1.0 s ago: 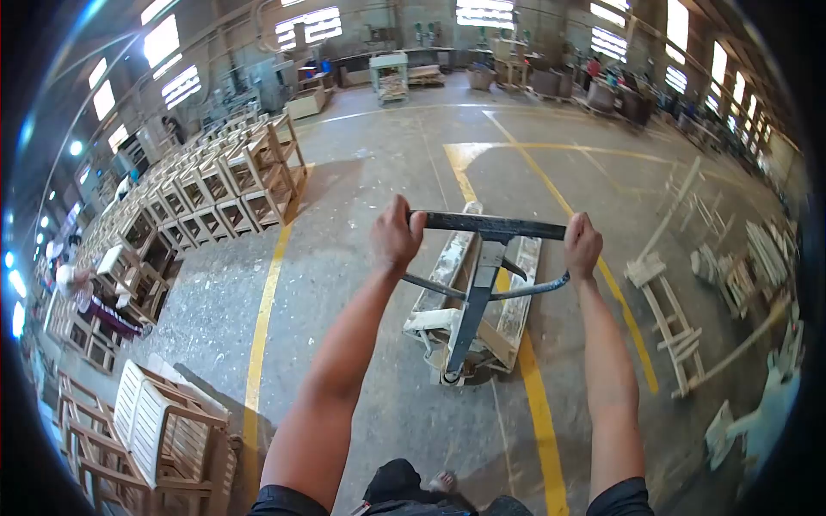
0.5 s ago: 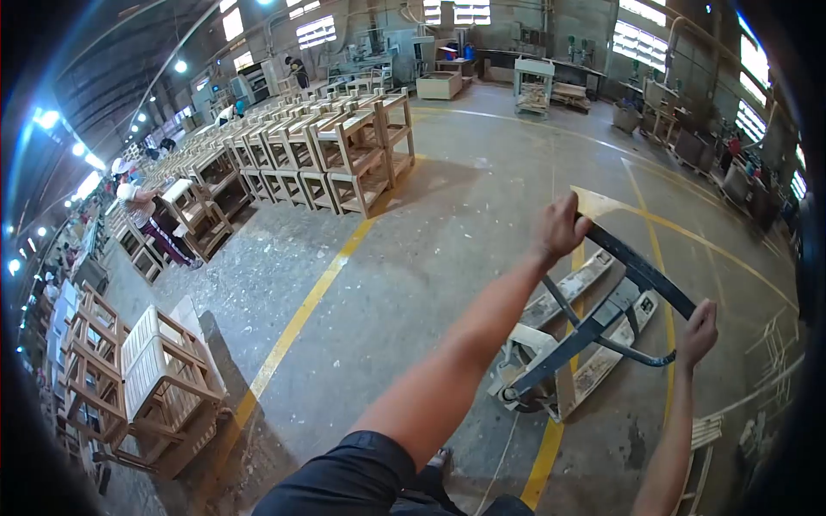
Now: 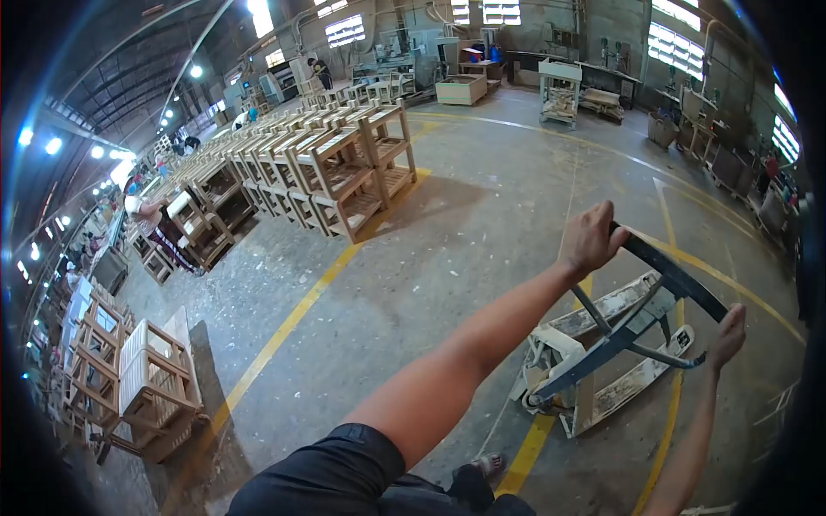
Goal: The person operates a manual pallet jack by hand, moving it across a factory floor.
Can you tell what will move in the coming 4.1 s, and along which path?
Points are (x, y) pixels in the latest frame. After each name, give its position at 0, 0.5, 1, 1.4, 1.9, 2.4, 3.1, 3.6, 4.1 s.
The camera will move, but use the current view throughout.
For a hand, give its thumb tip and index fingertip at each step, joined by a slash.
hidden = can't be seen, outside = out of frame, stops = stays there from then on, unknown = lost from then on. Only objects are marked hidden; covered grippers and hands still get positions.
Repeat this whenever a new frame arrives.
manual pallet jack: (607, 348) (657, 209) (676, 180) (698, 172) (731, 169) (764, 200) (798, 238) hidden hidden
left hand: (622, 227)/(607, 219) (644, 134)/(636, 132) (672, 132)/(668, 130) (692, 130)/(689, 130) (722, 144)/(722, 145) (759, 170)/(759, 172) (798, 216)/(797, 217) unknown
right hand: (737, 307)/(731, 310) (713, 182)/(712, 189) (720, 171)/(720, 174) (728, 166)/(730, 169) (743, 164)/(743, 167) (768, 183)/(768, 186) unknown

